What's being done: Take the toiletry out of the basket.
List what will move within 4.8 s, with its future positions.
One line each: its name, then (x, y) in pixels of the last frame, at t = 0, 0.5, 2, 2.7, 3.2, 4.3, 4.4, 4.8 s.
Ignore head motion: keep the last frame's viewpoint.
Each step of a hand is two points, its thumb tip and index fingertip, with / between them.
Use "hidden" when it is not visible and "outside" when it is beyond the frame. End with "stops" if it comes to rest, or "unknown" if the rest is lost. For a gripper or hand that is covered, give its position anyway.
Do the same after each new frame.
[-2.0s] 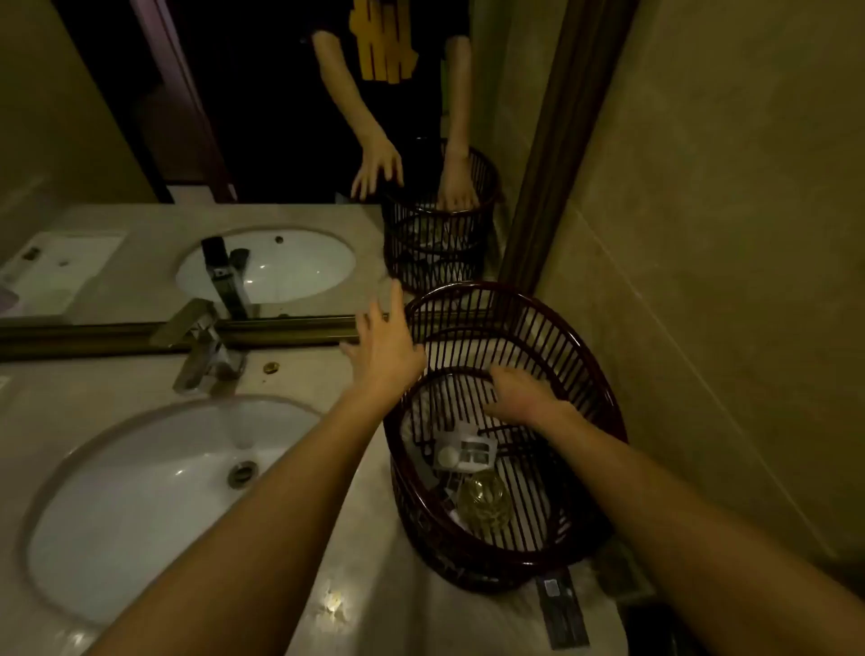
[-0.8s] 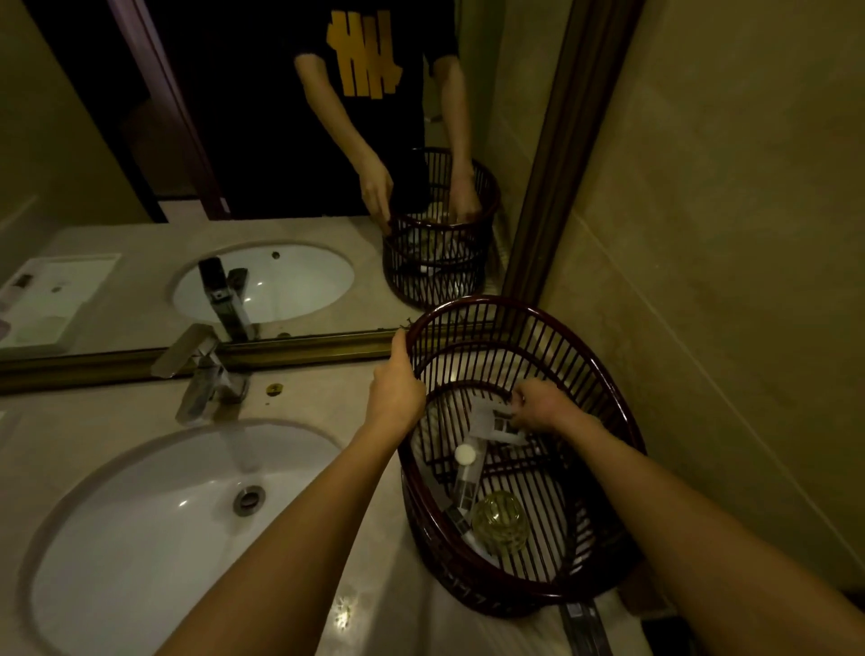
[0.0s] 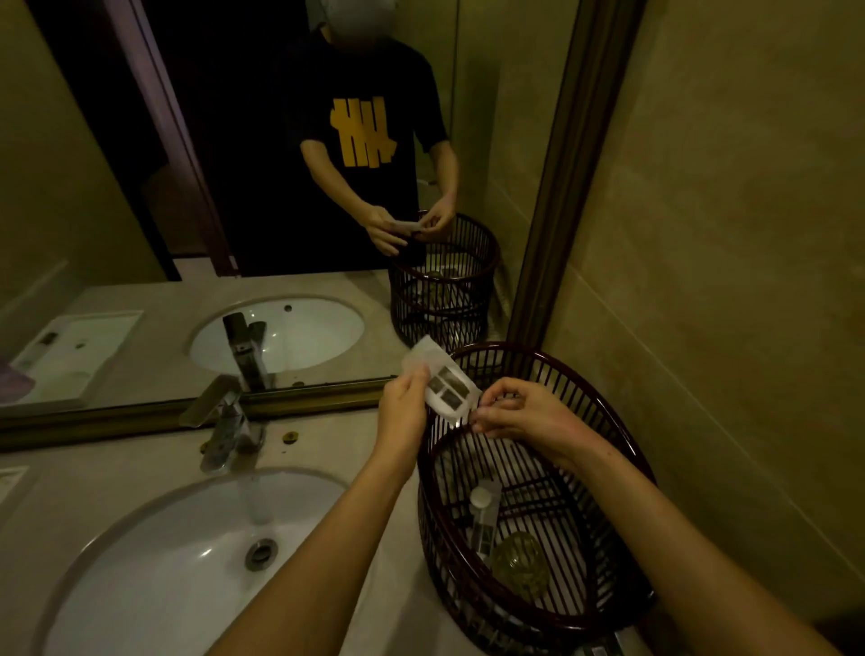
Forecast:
small flat white sachet with dark label: (442, 380) (437, 396) (438, 403) (437, 403) (448, 408) stops
long white wrapped comb packet: (484, 521) (484, 521) (483, 513) (458, 398) (429, 413) (435, 408) stops
left hand: (421, 367)/(441, 378) (441, 399)/(442, 389) (444, 406)/(443, 393) (413, 372)/(446, 378) (445, 411)/(453, 393) (436, 396)/(440, 392) (436, 392)/(444, 390) (427, 385)/(441, 388)
right hand: (477, 412)/(479, 407) (507, 476)/(508, 469) (501, 469)/(499, 472) (467, 319)/(464, 324) (442, 342)/(443, 345) unknown

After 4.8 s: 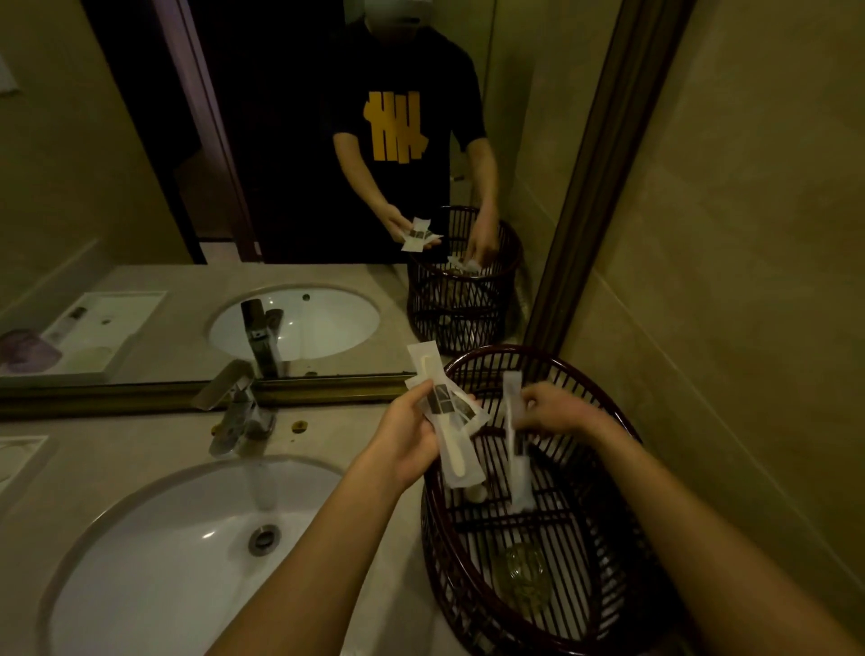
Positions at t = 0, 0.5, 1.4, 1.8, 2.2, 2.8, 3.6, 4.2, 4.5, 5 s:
small flat white sachet with dark label: (457, 407) (469, 410) (460, 410) (462, 408) (461, 407) (468, 414) (424, 396) (461, 410) stops
long white wrapped comb packet: (445, 410) (434, 399) (428, 401) (428, 396) (429, 392) (430, 403) stops
long wrapped toothbrush packet: (516, 441) (455, 397) (444, 409) stops
small round white soap: (474, 494) (474, 494) (474, 494) (473, 468) (472, 436) (469, 373) (437, 404) stops
left hand: (437, 386)/(452, 389) (421, 373)/(455, 374) (447, 406)/(460, 397) (447, 406)/(455, 393) (449, 403)/(454, 391) (426, 375)/(455, 379) (436, 386)/(457, 383) (449, 402)/(457, 392) stops
right hand: (516, 424)/(514, 418) (451, 372)/(450, 366) (482, 453)/(488, 446) (465, 490)/(464, 476) (478, 485)/(473, 469) (465, 384)/(476, 371) (452, 397)/(447, 391) (490, 550)/(493, 495) (512, 586)/(512, 544) (505, 582)/(511, 560)

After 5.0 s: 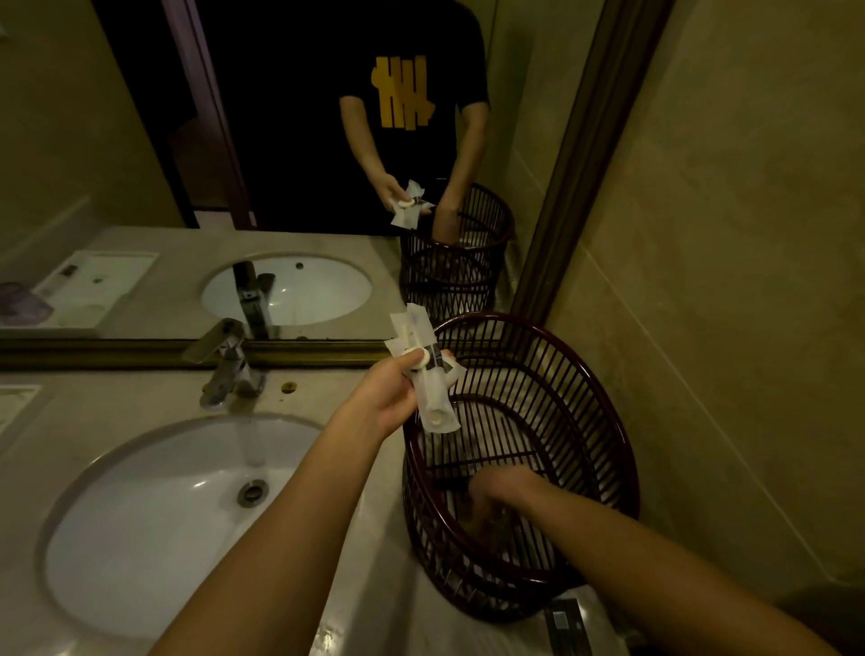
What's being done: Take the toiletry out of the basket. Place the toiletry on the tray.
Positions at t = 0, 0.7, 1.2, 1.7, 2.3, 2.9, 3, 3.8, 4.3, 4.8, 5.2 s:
small flat white sachet with dark label: (443, 365) (320, 358) outside outside outside outside outside outside outside outside outside
long white wrapped comb packet: (416, 364) (301, 367) outside outside outside outside outside outside outside outside outside
long wrapped toothbrush packet: (431, 365) (304, 369) outside outside outside outside outside outside outside outside outside
small round white soap: (419, 358) (294, 356) outside outside outside outside outside outside outside outside outside
yellow glass tumbler: (489, 525) (427, 326) outside outside outside outside outside outside outside stops
left hand: (430, 359)/(436, 352) (308, 353)/(323, 343) outside outside outside outside outside outside outside outside outside
right hand: (478, 530)/(485, 513) (411, 355)/(442, 283) outside outside outside outside outside outside outside outside outside

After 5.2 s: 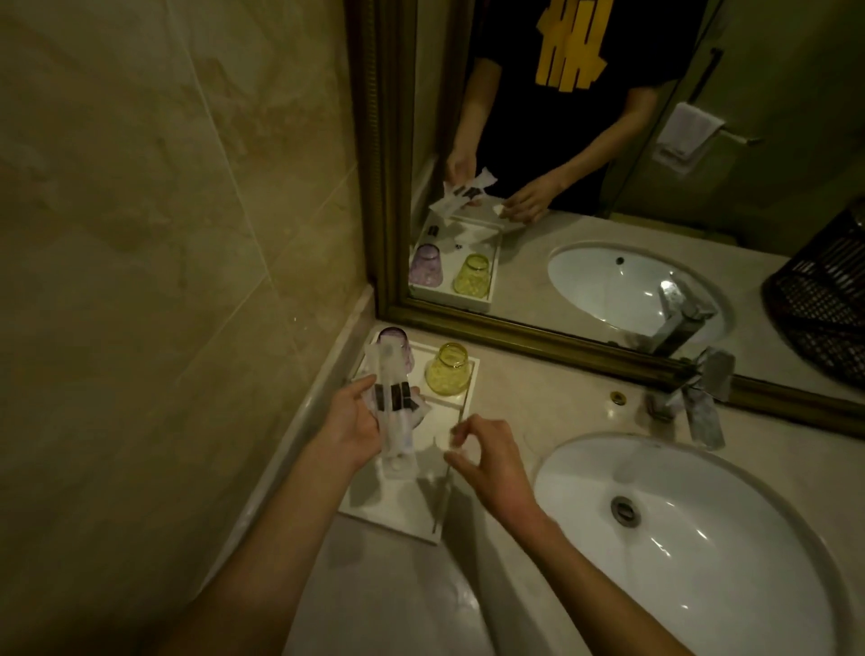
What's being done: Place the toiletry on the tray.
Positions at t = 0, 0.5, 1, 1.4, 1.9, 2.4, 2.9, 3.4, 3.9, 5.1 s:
small flat white sachet with dark label: (408, 402) (410, 400) (414, 394) (424, 404) (421, 417) (359, 388) (358, 415) (407, 426) (356, 411) (429, 419)
long white wrapped comb packet: (389, 404) (389, 399) (393, 393) (401, 400) (395, 406) (344, 389) (343, 412) (395, 421) (435, 420) hidden
long wrapped toothbrush packet: (397, 404) (398, 399) (403, 394) (414, 402) (415, 409) (411, 439) (381, 445) stops
small round white soap: (450, 444) (423, 506) (419, 513) stops
left hand: (383, 380)/(405, 385) (384, 375)/(405, 379) (390, 369)/(408, 371) (403, 391)/(417, 386) (395, 407)/(411, 400) (343, 387)/(352, 379) (342, 413)/(356, 399) (394, 417)/(407, 407) (349, 400)/(360, 396) (426, 430)/(440, 404)
right hand: (446, 455)/(456, 446) (428, 513)/(433, 508) (418, 513)/(421, 506) (451, 401)/(447, 402) (421, 379)/(433, 387) (417, 418)/(423, 417) (391, 425)/(393, 427) (399, 380)/(406, 400) (449, 391)/(451, 398) (430, 381)/(431, 387)

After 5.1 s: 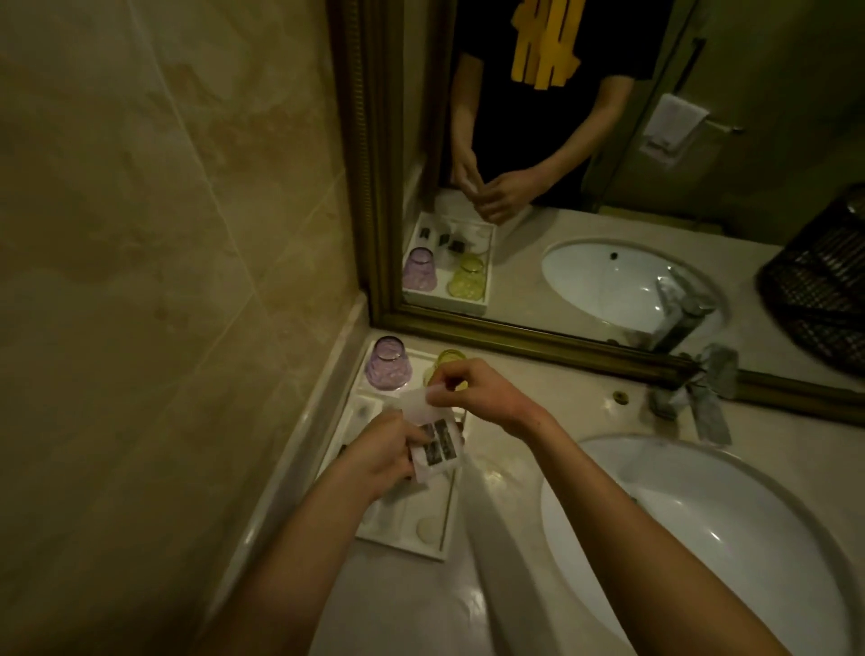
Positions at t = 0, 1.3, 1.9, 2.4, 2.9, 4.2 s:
small flat white sachet with dark label: (431, 434) (439, 454) hidden hidden hidden hidden
left hand: (429, 445)/(441, 417) (426, 482)/(439, 466) (376, 526)/(378, 485) (363, 530)/(373, 480) (366, 526)/(374, 481) (400, 535)/(395, 485)
right hand: (430, 394)/(432, 400) (445, 447)/(447, 440) (382, 466)/(382, 421) (384, 456)/(383, 414) (416, 430)/(409, 405) (401, 473)/(409, 423)

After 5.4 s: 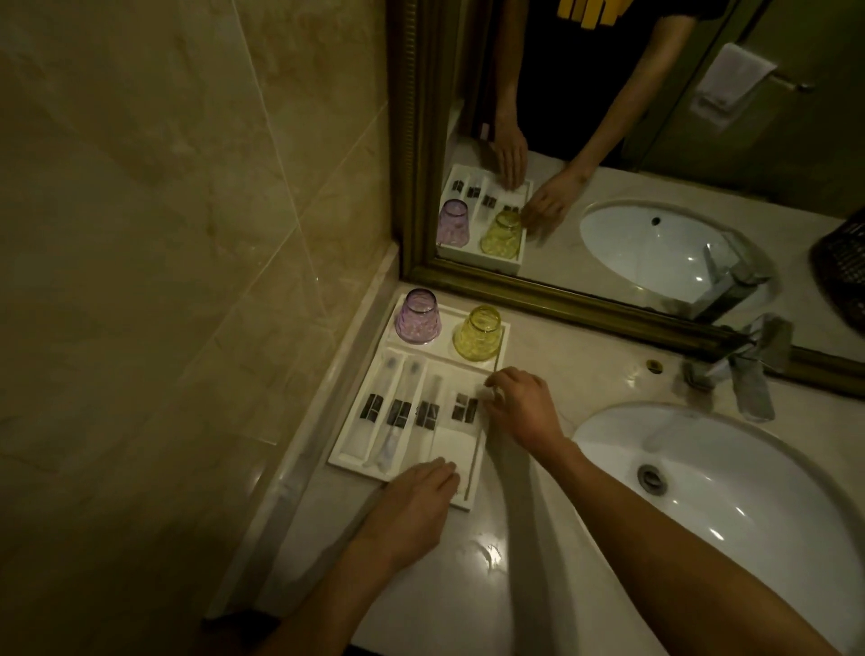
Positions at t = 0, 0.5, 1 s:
left hand: (438, 501)/(457, 467) (436, 525)/(458, 496) (438, 504)/(457, 483)
right hand: (490, 401)/(491, 385) (473, 414)/(481, 391) (467, 419)/(467, 389)

